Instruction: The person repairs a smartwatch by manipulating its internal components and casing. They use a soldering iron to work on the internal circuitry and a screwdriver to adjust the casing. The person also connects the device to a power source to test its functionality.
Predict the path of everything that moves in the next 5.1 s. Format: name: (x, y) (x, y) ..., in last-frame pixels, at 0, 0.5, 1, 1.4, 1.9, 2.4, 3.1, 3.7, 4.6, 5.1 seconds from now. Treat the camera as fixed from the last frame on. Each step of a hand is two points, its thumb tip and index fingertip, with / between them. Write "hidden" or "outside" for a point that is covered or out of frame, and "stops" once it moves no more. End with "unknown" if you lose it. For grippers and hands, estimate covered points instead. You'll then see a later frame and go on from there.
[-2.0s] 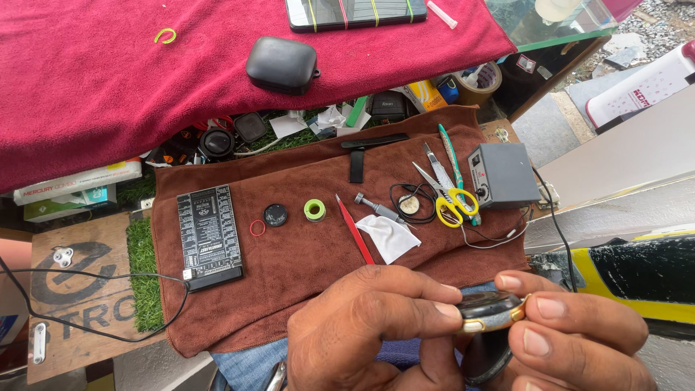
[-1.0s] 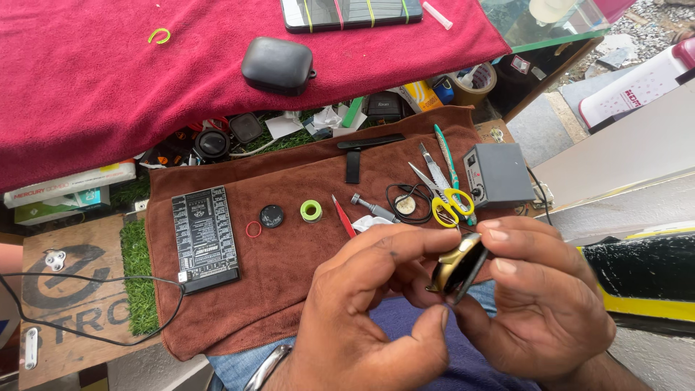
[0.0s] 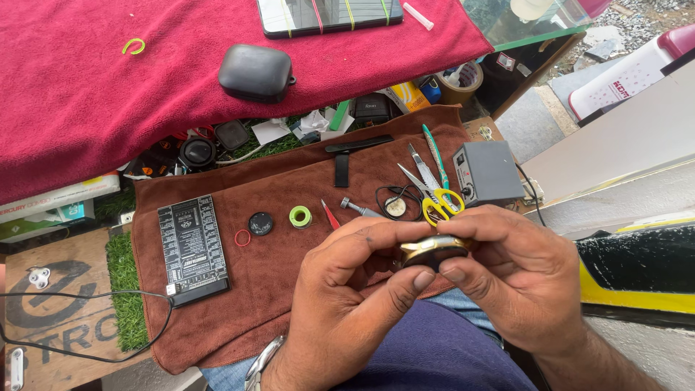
round gold smartwatch with black screen: (434, 252) (413, 234) (138, 214) (347, 237) (200, 233) (243, 231) (299, 244) (296, 236) hidden hidden
black magnetic charging cable: (402, 201) (402, 201) (402, 201) (402, 201) (402, 201) (371, 233) (435, 204) (404, 246) outside outside
left hand: (423, 274)/(427, 230) (406, 242)/(404, 224) (124, 231)/(124, 213) (335, 236)/(352, 229) (230, 224)/(219, 228) (269, 232)/(257, 209) (329, 232)/(328, 224) (320, 211)/(323, 214) (538, 264)/(519, 275) outside
right hand: (456, 267)/(448, 229) (468, 257)/(450, 227) (395, 273)/(390, 254) (361, 296)/(354, 266) (418, 232)/(416, 222) (378, 234)/(370, 214) (408, 196)/(400, 194) (390, 247)/(373, 241) outside outside

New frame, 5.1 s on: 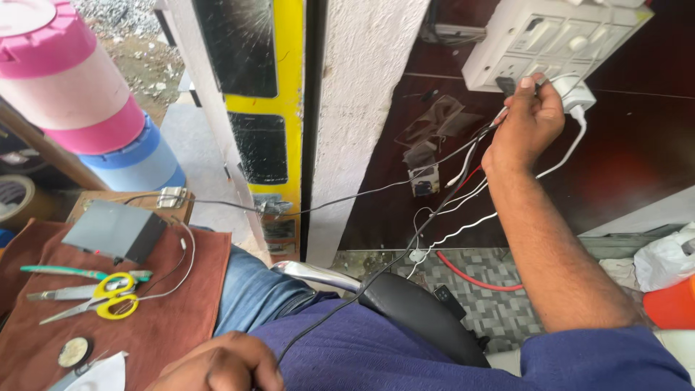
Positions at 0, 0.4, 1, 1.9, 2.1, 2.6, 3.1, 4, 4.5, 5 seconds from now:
round gold smartwatch with black screen: hidden (360, 315) (385, 276) (354, 223) (336, 209) (324, 183) (327, 191) (368, 198) (372, 198) (385, 198)
black magnetic charging cable: (389, 267) (400, 317) (496, 240) (411, 230) (356, 164) (397, 183) (391, 197) (484, 132) (487, 126) (492, 121)
left hand: (265, 358)/(247, 387) (406, 327)/(384, 323) (427, 285)/(417, 282) (338, 217)/(375, 187) (331, 217)/(356, 169) (298, 175)/(320, 145) (302, 179)/(318, 147) (362, 211)/(358, 193) (368, 214)/(361, 201) (384, 217)/(371, 204)
right hand: (525, 78)/(526, 71) (611, 95)/(605, 90) (581, 122)/(585, 128) (415, 160)/(422, 151) (356, 189)/(353, 165) (364, 191)/(357, 164) (355, 221)/(351, 192) (398, 180)/(374, 147) (386, 234)/(385, 161) (386, 222)/(382, 172)

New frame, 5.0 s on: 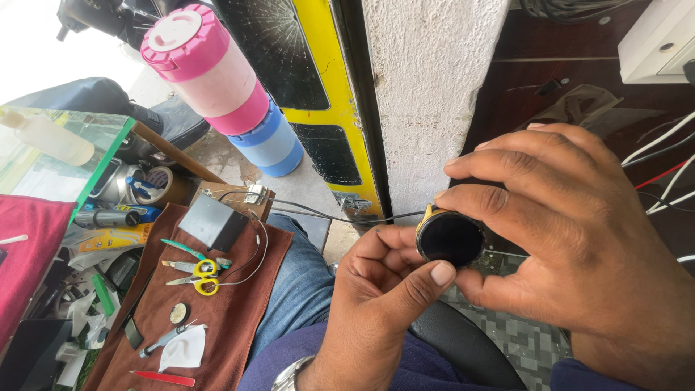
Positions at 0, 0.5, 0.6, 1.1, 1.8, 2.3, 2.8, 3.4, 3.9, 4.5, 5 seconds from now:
round gold smartwatch with black screen: (451, 239) (458, 236) (462, 228) (485, 135) (466, 139) (412, 253) (405, 254) (416, 258) (418, 266) (423, 261) (414, 262)
black magnetic charging cable: (657, 152) (661, 149) (664, 150) (690, 138) (671, 148) (593, 207) (576, 203) (459, 232) (456, 238) (465, 236) (466, 251)
left hand: (441, 265)/(434, 240) (409, 263)/(417, 239) (410, 266)/(418, 244) (421, 278)/(426, 261) (419, 277)/(425, 265) (419, 273)/(407, 215) (414, 270)/(410, 229) (418, 279)/(413, 252) (428, 283)/(411, 257) (428, 286)/(404, 251) (408, 277)/(397, 246)
right hand: (449, 266)/(451, 207) (461, 261)/(449, 200) (458, 252)/(454, 192) (464, 171)/(489, 103) (448, 166)/(465, 112) (417, 282)/(393, 226) (426, 304)/(390, 223) (435, 277)/(403, 216) (440, 290)/(412, 235) (443, 270)/(419, 234) (436, 294)/(399, 232)

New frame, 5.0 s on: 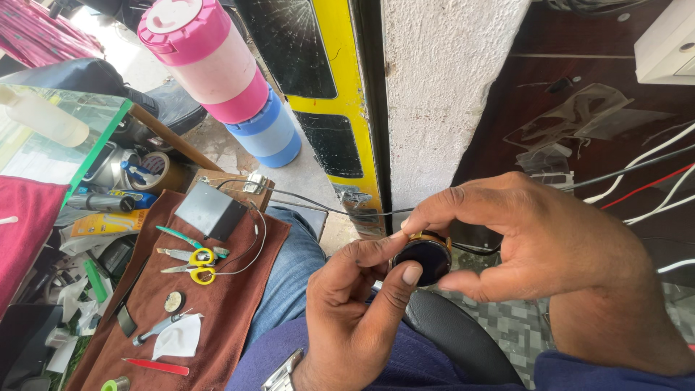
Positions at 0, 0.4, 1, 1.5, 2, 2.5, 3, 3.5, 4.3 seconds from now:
round gold smartwatch with black screen: (421, 260) (420, 260) (440, 269) (427, 245) (424, 243) (419, 248) (416, 251) stops
left hand: (415, 275)/(404, 242) (416, 270)/(396, 230) (428, 285)/(395, 233) (412, 265)/(389, 230) (411, 265)/(391, 228) (410, 265)/(404, 236) (410, 265)/(406, 237) (406, 265)/(413, 259) (397, 266)/(395, 228)
right hand: (443, 293)/(408, 229) (437, 292)/(414, 233) (429, 296)/(414, 252) (411, 274)/(414, 227) (406, 270)/(410, 222) (401, 272)/(405, 228) (397, 277)/(403, 234) (397, 279)/(398, 236) (395, 281)/(395, 232)

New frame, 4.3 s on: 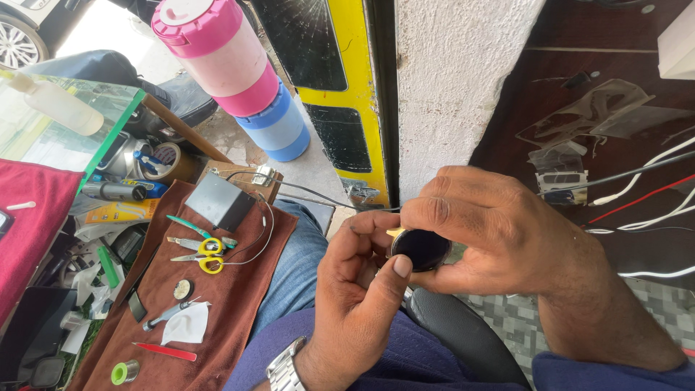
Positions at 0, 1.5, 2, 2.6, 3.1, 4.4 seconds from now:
round gold smartwatch with black screen: (420, 249) (416, 245) (415, 245) (397, 230) (397, 231) (404, 242)
left hand: (404, 261)/(403, 222) (415, 262)/(394, 214) (414, 260)/(396, 222) (395, 248)/(371, 209) (398, 252)/(369, 210) (403, 256)/(385, 223)
right hand: (401, 276)/(402, 227) (403, 261)/(402, 222) (403, 265)/(401, 223) (389, 267)/(412, 198) (387, 267)/(409, 201) (393, 257)/(415, 215)

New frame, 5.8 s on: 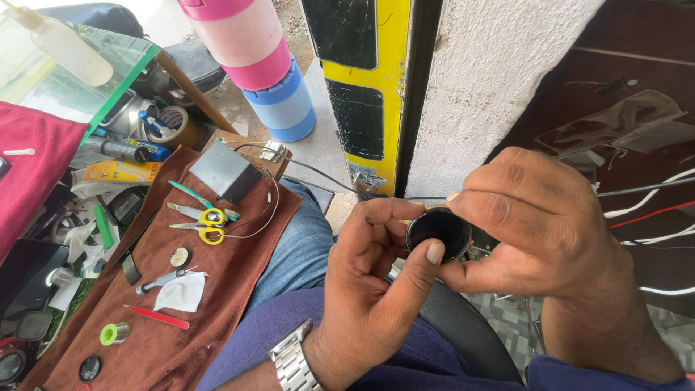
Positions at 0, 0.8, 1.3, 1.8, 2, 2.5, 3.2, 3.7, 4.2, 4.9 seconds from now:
round gold smartwatch with black screen: (439, 235) (437, 234) (434, 233) (427, 233) (428, 233) (437, 236) (439, 244) (410, 242) (422, 239) (433, 243)
black magnetic charging cable: hidden hidden hidden hidden hidden (472, 262) (494, 278) (505, 283) (493, 291) (487, 286)
left hand: (436, 250)/(421, 213) (435, 252)/(422, 213) (433, 250)/(418, 211) (424, 245)/(416, 213) (425, 246)/(417, 214) (424, 252)/(415, 218) (413, 248)/(411, 211) (391, 244)/(387, 207) (401, 244)/(397, 208) (413, 245)/(411, 213)
right hand: (418, 248)/(454, 208) (416, 249)/(452, 208) (413, 252)/(449, 205) (410, 269)/(430, 196) (411, 271)/(430, 197) (479, 265)/(439, 192) (480, 248)/(466, 226) (478, 243)/(462, 227) (467, 245)/(454, 234) (474, 243)/(448, 221)

